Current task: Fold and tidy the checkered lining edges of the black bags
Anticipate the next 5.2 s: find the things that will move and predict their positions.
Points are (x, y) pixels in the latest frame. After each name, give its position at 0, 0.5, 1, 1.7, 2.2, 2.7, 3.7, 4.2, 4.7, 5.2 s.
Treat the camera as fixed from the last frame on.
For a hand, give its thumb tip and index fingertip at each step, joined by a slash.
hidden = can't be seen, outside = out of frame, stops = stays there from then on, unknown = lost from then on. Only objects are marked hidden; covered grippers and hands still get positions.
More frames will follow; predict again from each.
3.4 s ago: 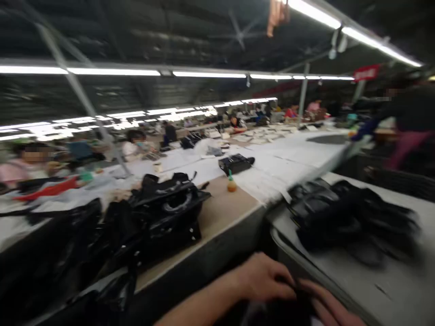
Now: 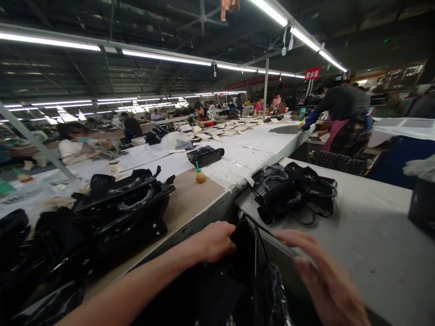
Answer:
black bag with plastic-wrapped handles: (241, 285) (252, 295) (246, 288) (242, 280) (236, 282) (240, 286) (233, 284) (233, 286) (234, 284) (234, 295)
left hand: (230, 253)/(234, 254) (233, 271)/(239, 263) (231, 274)/(237, 266) (221, 277)/(231, 269) (221, 288)/(230, 273) (223, 283)/(223, 269) (213, 271)/(221, 269) (225, 264)/(222, 267) (234, 248)/(228, 260) (210, 292)/(205, 303)
right hand: (288, 263)/(274, 244) (262, 264)/(267, 263) (247, 258)/(252, 255) (246, 245)/(241, 249) (236, 247)/(236, 255) (235, 240)/(234, 247) (234, 240)/(234, 245) (232, 240)/(236, 246) (236, 242)/(237, 248) (229, 249)/(231, 256)

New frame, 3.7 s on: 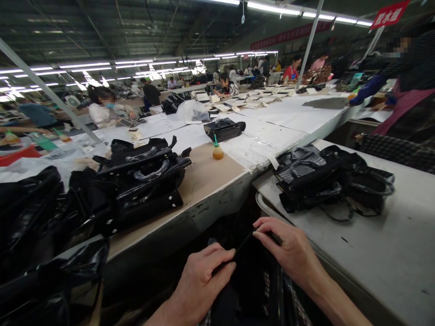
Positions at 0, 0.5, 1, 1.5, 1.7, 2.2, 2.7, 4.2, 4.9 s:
black bag with plastic-wrapped handles: (257, 285) (258, 288) (258, 285) (258, 298) (263, 291) (259, 280) (258, 285) (276, 287) (285, 294)
left hand: (233, 264)/(241, 262) (247, 260)/(243, 261) (259, 243)/(250, 254) (227, 284)/(222, 296) (241, 280)/(232, 286) (254, 246)/(262, 239) (256, 248)/(259, 247) (282, 245)/(273, 250) (268, 243)/(280, 238)
right hand: (259, 233)/(258, 239) (258, 233)/(261, 241) (262, 236)/(263, 243) (253, 244)/(256, 252) (257, 246)/(261, 254) (263, 252)/(263, 250) (272, 263)/(274, 264) (292, 244)/(293, 252) outside/(300, 279)

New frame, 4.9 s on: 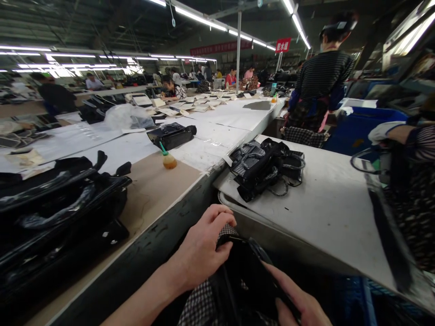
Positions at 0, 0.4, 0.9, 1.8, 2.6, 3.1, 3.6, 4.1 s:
black bag with plastic-wrapped handles: (248, 285) (252, 294) (259, 292) (259, 290) (259, 293) (257, 288) (258, 293) (272, 311)
left hand: (226, 244)/(235, 235) (248, 252)/(243, 250) (251, 247)/(246, 253) (252, 255)/(248, 260) (248, 255)/(243, 259) (250, 241)/(243, 248) (250, 243)/(242, 247) (257, 253)/(244, 232)
right hand: (278, 301)/(259, 263) (274, 291)/(260, 264) (271, 274)/(262, 257) (281, 268)/(284, 277) (275, 269)/(275, 273) (278, 259)/(277, 267) (273, 261)/(268, 250) (298, 292)/(273, 265)

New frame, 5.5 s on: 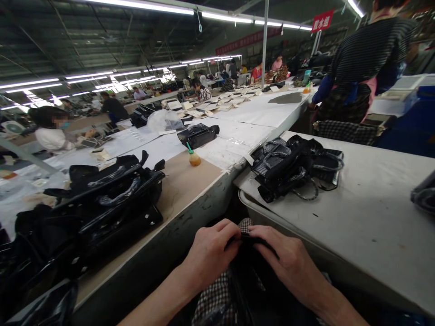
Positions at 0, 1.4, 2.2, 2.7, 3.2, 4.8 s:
black bag with plastic-wrapped handles: (258, 283) (258, 285) (256, 280) (245, 272) (240, 285) (237, 261)
left hand: (235, 241)/(240, 242) (238, 239)/(240, 243) (236, 239)/(240, 235) (236, 244)/(233, 235) (228, 247)/(230, 245) (225, 241)/(233, 240)
right hand: (260, 244)/(248, 234) (256, 241)/(252, 244) (252, 236)/(258, 235) (249, 236)/(252, 236) (243, 248)/(245, 248) (241, 243)/(232, 241)

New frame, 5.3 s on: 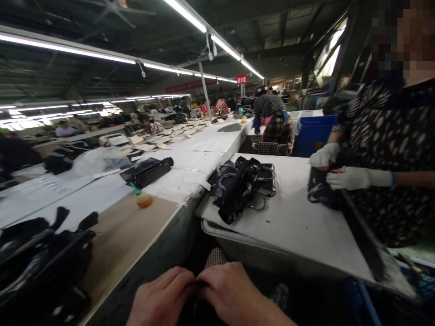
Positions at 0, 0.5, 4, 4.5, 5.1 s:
black bag with plastic-wrapped handles: (198, 308) (203, 319) hidden hidden hidden
black bag with plastic-wrapped handles: hidden hidden (273, 183) (278, 199) (291, 236)
right hand: (201, 295)/(197, 296) (201, 279)/(192, 288) (291, 163)/(292, 163) unknown

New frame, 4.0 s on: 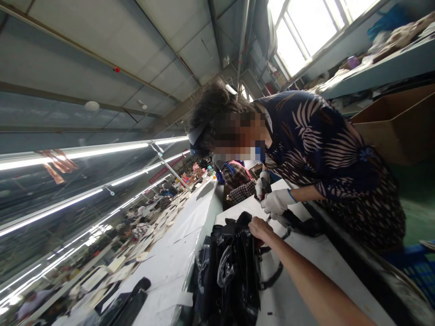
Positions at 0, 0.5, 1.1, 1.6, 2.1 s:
black bag with plastic-wrapped handles: (243, 267) (244, 308) outside outside hidden

